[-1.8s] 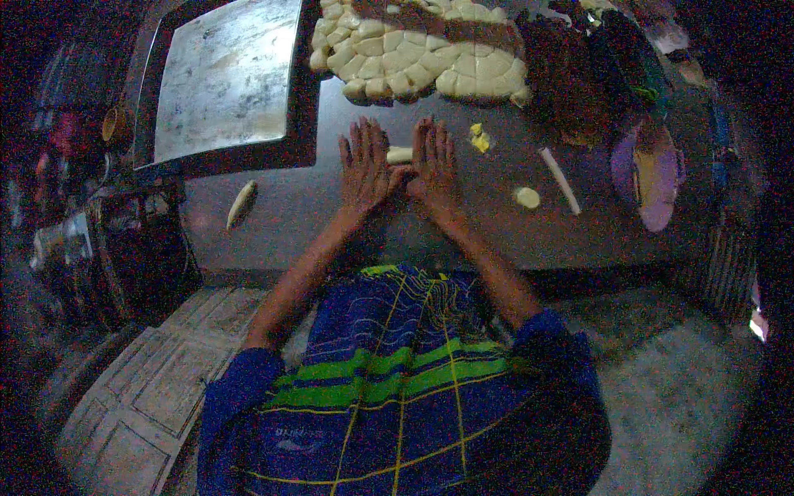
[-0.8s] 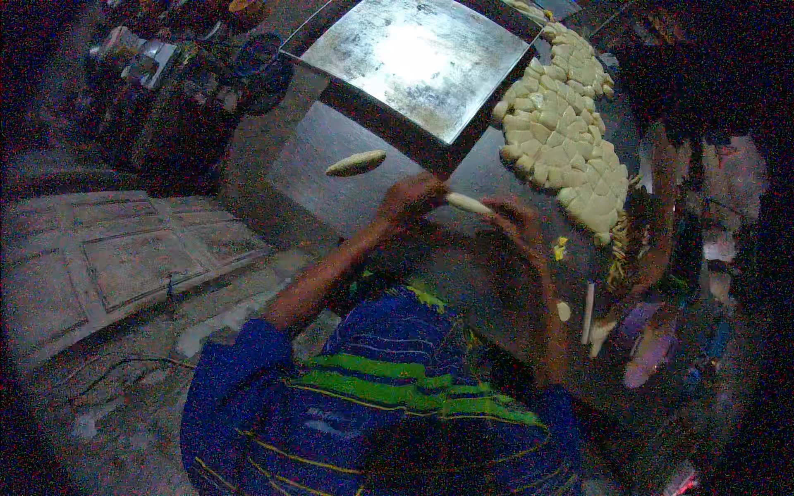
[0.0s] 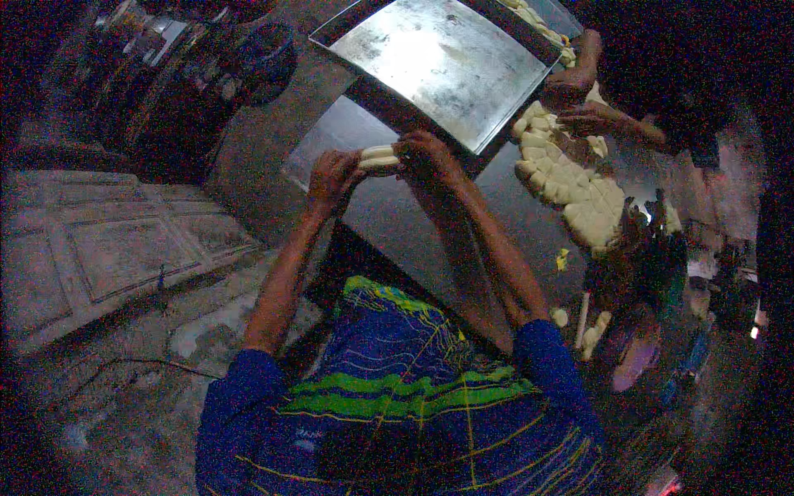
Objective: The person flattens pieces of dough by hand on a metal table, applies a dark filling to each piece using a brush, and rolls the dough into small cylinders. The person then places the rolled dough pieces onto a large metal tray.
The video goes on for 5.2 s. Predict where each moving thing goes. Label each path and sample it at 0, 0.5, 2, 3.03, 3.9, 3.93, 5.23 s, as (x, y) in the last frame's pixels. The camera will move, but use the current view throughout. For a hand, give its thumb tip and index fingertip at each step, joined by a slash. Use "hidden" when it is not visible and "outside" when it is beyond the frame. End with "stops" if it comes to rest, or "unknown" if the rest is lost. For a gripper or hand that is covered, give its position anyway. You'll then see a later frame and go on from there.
rolled dough cylinder: (377, 153) (381, 173) (407, 229) stops
single dough piece: (560, 317) (560, 317) (535, 266) (513, 279) stops
clump of dough pieces: hidden hidden hidden (499, 109) (618, 208) (621, 247) (620, 282)
left hand: (361, 172)/(358, 157) (352, 191)/(345, 185) (495, 268)/(503, 244) (472, 259)/(475, 251) (480, 150)/(467, 137) (478, 146)/(465, 134) (480, 128)/(473, 123)
right hand: (401, 162)/(397, 146) (405, 167)/(399, 162) (520, 279)/(521, 262) (486, 107)/(496, 101) (634, 223)/(634, 202) (638, 243)/(638, 223) (521, 124)/(523, 120)

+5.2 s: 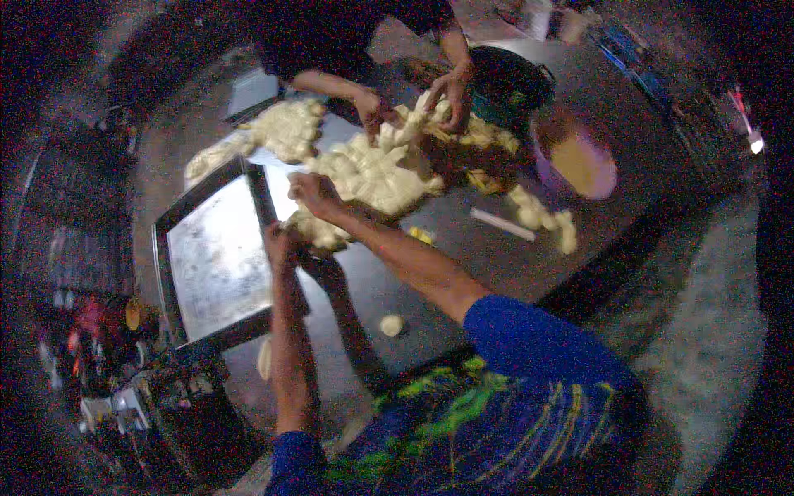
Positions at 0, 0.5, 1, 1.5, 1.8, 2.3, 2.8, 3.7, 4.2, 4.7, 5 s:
string of dough pieces: (301, 227) (291, 209) (218, 184) (485, 221) (511, 236) (517, 255) (506, 301) (494, 322) (501, 304) hidden hidden
small dough ball: (298, 181) (421, 215) (541, 256) (538, 251) hidden hidden hidden hidden hidden hidden hidden
left hand: (289, 224)/(284, 225) (264, 205)/(258, 205) (201, 180)/(198, 180) (477, 206)/(469, 204) (496, 221)/(492, 224) (501, 255)/(500, 250) (510, 321)/(511, 278) (491, 327)/(498, 285) (503, 320)/(507, 277) (490, 270)/(484, 250) (496, 270)/(489, 246)
right hand: (295, 196)/(295, 190) (476, 280)/(476, 267) (522, 270)/(531, 253) (507, 225)/(479, 225) (534, 245)/(535, 242) (546, 260)/(549, 256) (533, 244)/(537, 234) (479, 212)/(475, 200) (522, 269)/(514, 265) (526, 281)/(524, 272) (529, 263)/(527, 256)

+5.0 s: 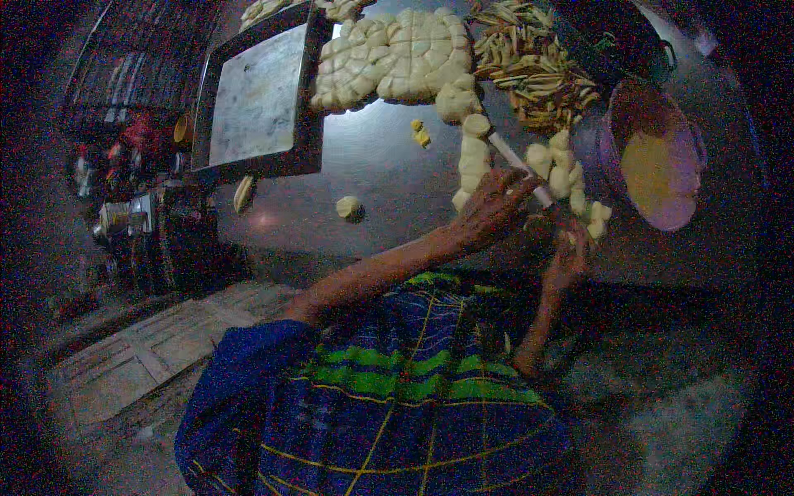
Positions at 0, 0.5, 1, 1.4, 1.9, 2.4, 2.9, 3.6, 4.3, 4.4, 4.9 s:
single dough piece: (349, 207) (359, 194) (366, 196) (364, 197) (369, 192) (369, 197) (356, 195) (338, 201) stops
pale rolling pin: (520, 169) (520, 169) (520, 169) (520, 169) (520, 169) (520, 169) (517, 148) (365, 194) (360, 218) (360, 228) (366, 214)
left hand: (523, 212)/(529, 181) (369, 212)/(356, 185) (370, 208)/(369, 188) (372, 225)/(364, 192) (375, 224)/(368, 187) (372, 232)/(365, 192) (382, 249)/(386, 208) (361, 163)/(341, 136) (353, 222)/(346, 195) (352, 233)/(346, 205) (363, 208)/(350, 184)
right hand: (565, 231)/(568, 223) (386, 208)/(373, 188) (392, 207)/(377, 185) (388, 220)/(386, 192) (398, 214)/(392, 182) (413, 219)/(401, 188) (527, 166)/(533, 156) (396, 191)/(393, 167) (402, 227)/(386, 206) (404, 238)/(387, 218) (391, 221)/(393, 195)

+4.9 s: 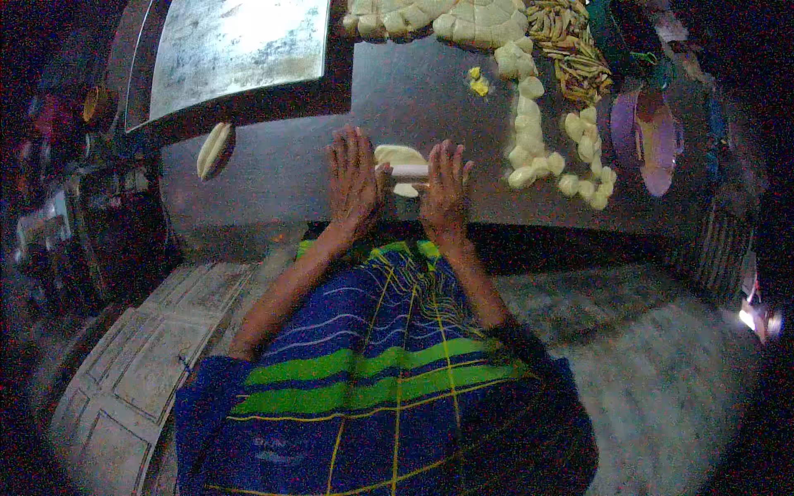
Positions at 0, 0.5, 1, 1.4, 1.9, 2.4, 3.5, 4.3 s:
pale rolling pin: (407, 172) (402, 117) (425, 99) (419, 136) (405, 196) (402, 164) (398, 188) (387, 206)
left hand: (383, 163)/(365, 130) (395, 84)/(373, 47) (387, 68)/(375, 36) (400, 108)/(393, 70) (386, 175)/(376, 137) (382, 144)/(357, 109) (377, 164)/(353, 132) (375, 214)/(352, 174)
right hand: (427, 178)/(433, 147) (416, 97)/(436, 60) (428, 106)/(423, 87) (443, 150)/(426, 129) (432, 208)/(418, 181) (438, 170)/(420, 151) (435, 191)/(415, 173) (410, 215)/(417, 185)

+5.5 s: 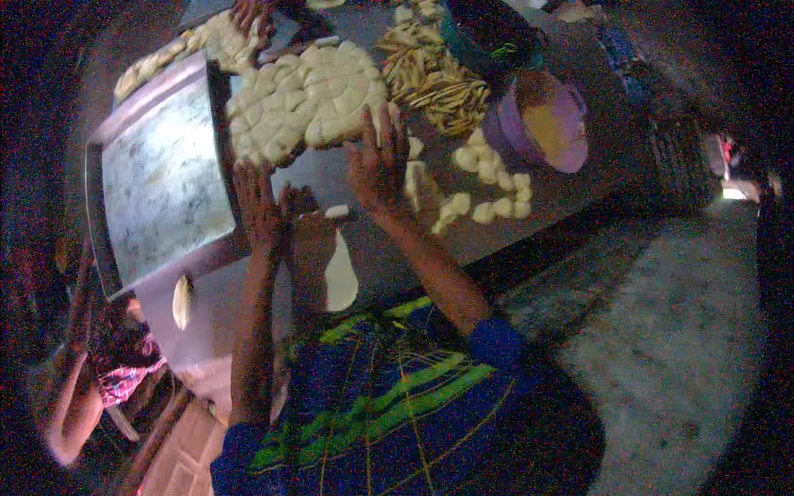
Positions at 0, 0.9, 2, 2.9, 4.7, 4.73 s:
green-handled brush: hidden (487, 62) hidden (379, 283) (515, 180) (519, 156)
left hand: (292, 179)/(267, 153) (255, 311)/(244, 306) (257, 300)/(246, 298) (268, 284)/(257, 274) (271, 290)/(262, 281) (271, 288)/(262, 279)
right hand: (355, 143)/(374, 107) (487, 50)/(489, 50) (497, 135)/(495, 116) (395, 289)/(393, 289) (532, 200)/(527, 184) (546, 177)/(542, 163)

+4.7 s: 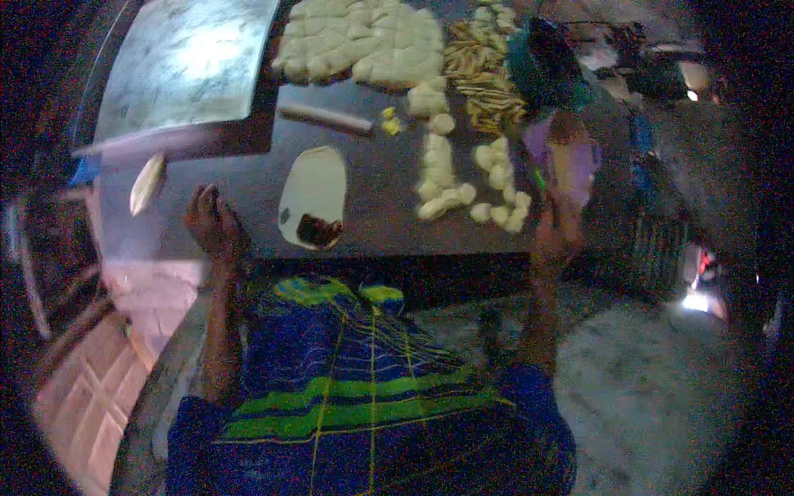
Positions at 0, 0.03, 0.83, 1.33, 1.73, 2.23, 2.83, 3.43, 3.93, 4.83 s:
single dough piece: (314, 196) (314, 196) (314, 196) (314, 196) (314, 196) (314, 196) (317, 193) (319, 187) stops
green-handled brush: (537, 176) (549, 155) (564, 87) (564, 87) (564, 87) (564, 87) (564, 87) hidden hidden hidden
yellow banana strip: hidden hidden hidden (475, 118) (448, 152) (315, 231) (319, 231) (318, 220) hidden hidden
left hand: (219, 205)/(213, 192) (219, 203)/(213, 189) (213, 204)/(207, 192) (217, 201)/(210, 189) (222, 199)/(215, 185) (228, 198)/(223, 186) (285, 257)/(297, 239) (286, 225)/(289, 214) (284, 237)/(295, 215) (286, 225)/(286, 212)
right hand: (542, 206)/(543, 188) (563, 189)/(565, 173) (521, 98)/(517, 87) (481, 137)/(479, 121) (452, 155)/(458, 144) (325, 234)/(328, 226) (336, 249)/(334, 242) (344, 231)/(341, 226) (348, 242)/(336, 221) (349, 242)/(347, 229)

